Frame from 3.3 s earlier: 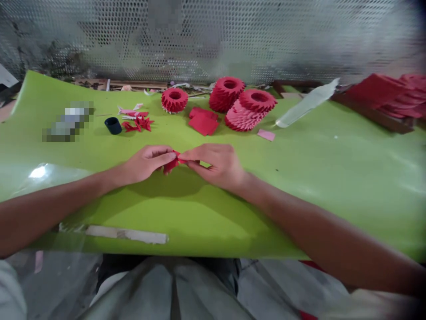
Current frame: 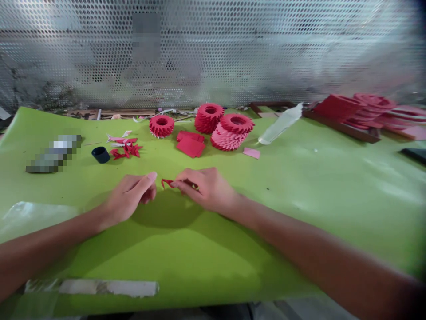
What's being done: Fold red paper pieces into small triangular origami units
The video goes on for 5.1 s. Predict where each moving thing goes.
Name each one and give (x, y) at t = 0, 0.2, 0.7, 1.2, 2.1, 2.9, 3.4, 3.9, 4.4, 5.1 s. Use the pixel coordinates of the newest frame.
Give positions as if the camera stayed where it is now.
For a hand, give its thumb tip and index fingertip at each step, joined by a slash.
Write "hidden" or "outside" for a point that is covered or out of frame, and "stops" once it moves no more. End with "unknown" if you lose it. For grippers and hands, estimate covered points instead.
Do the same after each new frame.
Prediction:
small folded red paper piece: (168, 183) (162, 191) (165, 185) (165, 185) (166, 183) (171, 184) (169, 185) (169, 185) (170, 190) (172, 186)
left hand: (155, 174)/(152, 199) (164, 182)/(155, 200) (162, 187)/(166, 187) (160, 186)/(165, 184) (161, 187)/(167, 181) (168, 185)/(162, 201) (168, 186)/(161, 202) (167, 188)/(163, 198) (169, 192)/(164, 201) (168, 186)/(163, 199)
right hand: (172, 184)/(174, 187) (172, 192)/(168, 191) (173, 193)/(172, 192) (171, 196)/(168, 192) (169, 189)/(173, 181) (164, 191)/(166, 178) (169, 181)/(171, 190) (169, 181)/(174, 191) (165, 188)/(173, 195) (167, 182)/(174, 192)

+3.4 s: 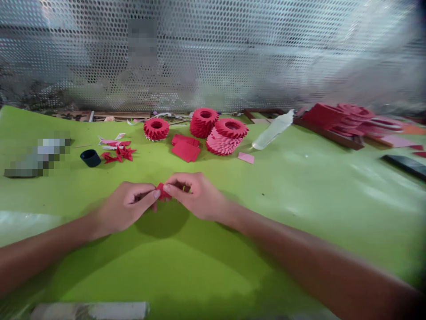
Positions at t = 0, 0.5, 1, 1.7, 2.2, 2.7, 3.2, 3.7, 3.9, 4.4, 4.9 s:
left hand: (161, 192)/(154, 209) (160, 194)/(156, 205) (162, 198)/(157, 208) (161, 192)/(156, 206) (153, 192)/(159, 186) (154, 188)/(152, 189) (153, 186)/(150, 201) (154, 186)/(152, 201) (155, 187)/(151, 202) (155, 188)/(149, 204) (155, 191)/(165, 191)
right hand: (162, 187)/(165, 196) (162, 187)/(168, 197) (157, 194)/(166, 201) (160, 188)/(167, 199) (161, 188)/(166, 199) (164, 193)/(169, 198) (166, 179)/(167, 195) stops

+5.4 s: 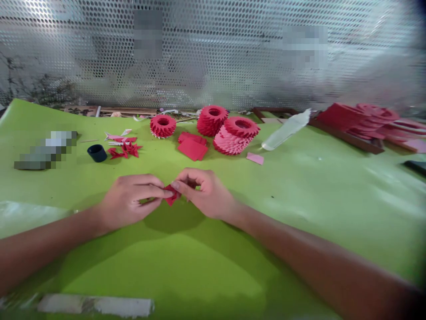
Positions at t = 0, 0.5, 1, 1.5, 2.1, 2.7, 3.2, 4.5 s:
small folded red paper piece: (171, 194) (166, 185) (166, 185) (168, 190) (172, 191) (174, 188) (173, 187) (167, 185)
left hand: (164, 195)/(171, 198) (168, 192)/(163, 201) (163, 188)/(157, 200) (162, 191)/(156, 206) (166, 198)/(168, 196) (167, 192)/(165, 194) (165, 190)/(162, 192) (162, 189)/(160, 192)
right hand: (169, 184)/(175, 193) (171, 177)/(174, 189) (167, 186)/(173, 199) (165, 194)/(172, 204) (167, 190)/(173, 203) (168, 197)/(179, 203) (170, 195)/(175, 203) (170, 185)/(169, 186)

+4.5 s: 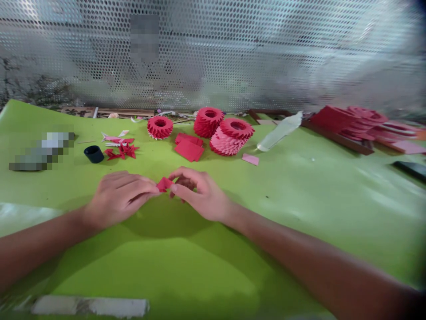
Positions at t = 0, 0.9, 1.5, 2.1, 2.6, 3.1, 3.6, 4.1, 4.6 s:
small folded red paper piece: (164, 185) (168, 190) (165, 191) (167, 195) stops
left hand: (158, 189)/(157, 192) (162, 191)/(160, 194) (164, 192)/(161, 193) (158, 194)/(160, 198) (159, 199)/(161, 197) (162, 194)/(158, 194) (162, 196)/(156, 196) stops
right hand: (166, 185)/(165, 186) (163, 187)/(167, 197) (165, 190)/(169, 197) (166, 196)/(171, 202) (166, 193)/(169, 205) (165, 192)/(171, 203) (167, 195)/(174, 206) (170, 194)/(178, 206) (167, 194)/(173, 207)

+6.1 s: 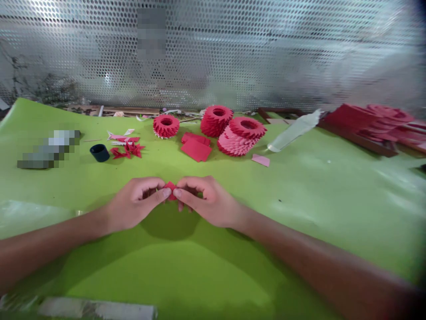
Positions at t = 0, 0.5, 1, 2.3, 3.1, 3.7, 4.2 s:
small folded red paper piece: (171, 190) (170, 185) (170, 182) (174, 196) (173, 189) (171, 202) (173, 199)
left hand: (172, 189)/(166, 202) (170, 183)/(164, 200) (168, 184)/(165, 198) (173, 187)/(162, 205) (166, 182)/(161, 205) (171, 205)/(161, 216) (172, 199)/(164, 212)
right hand: (171, 193)/(172, 201) (177, 191)/(172, 195) (176, 191)/(174, 189) (180, 180)/(173, 191) (168, 195)/(174, 199) (170, 204)/(177, 213) (170, 202)/(176, 208)

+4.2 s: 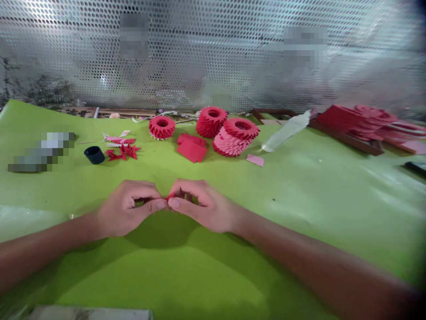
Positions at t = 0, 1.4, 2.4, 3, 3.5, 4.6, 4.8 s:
red paper sheet: hidden (193, 150) (177, 187) (168, 184) (166, 182) (167, 185) (170, 188)
left hand: (167, 201)/(160, 214) (162, 192)/(166, 196) (162, 200)/(171, 191) (166, 187)/(160, 177) (166, 184)/(165, 176) (162, 183)/(164, 182) (163, 187)/(165, 186)
right hand: (165, 203)/(171, 210) (202, 150)/(198, 154) (181, 174)/(181, 181) (177, 183)/(174, 186) (174, 181)/(168, 178) (172, 181)/(167, 181) (164, 196)/(170, 201)

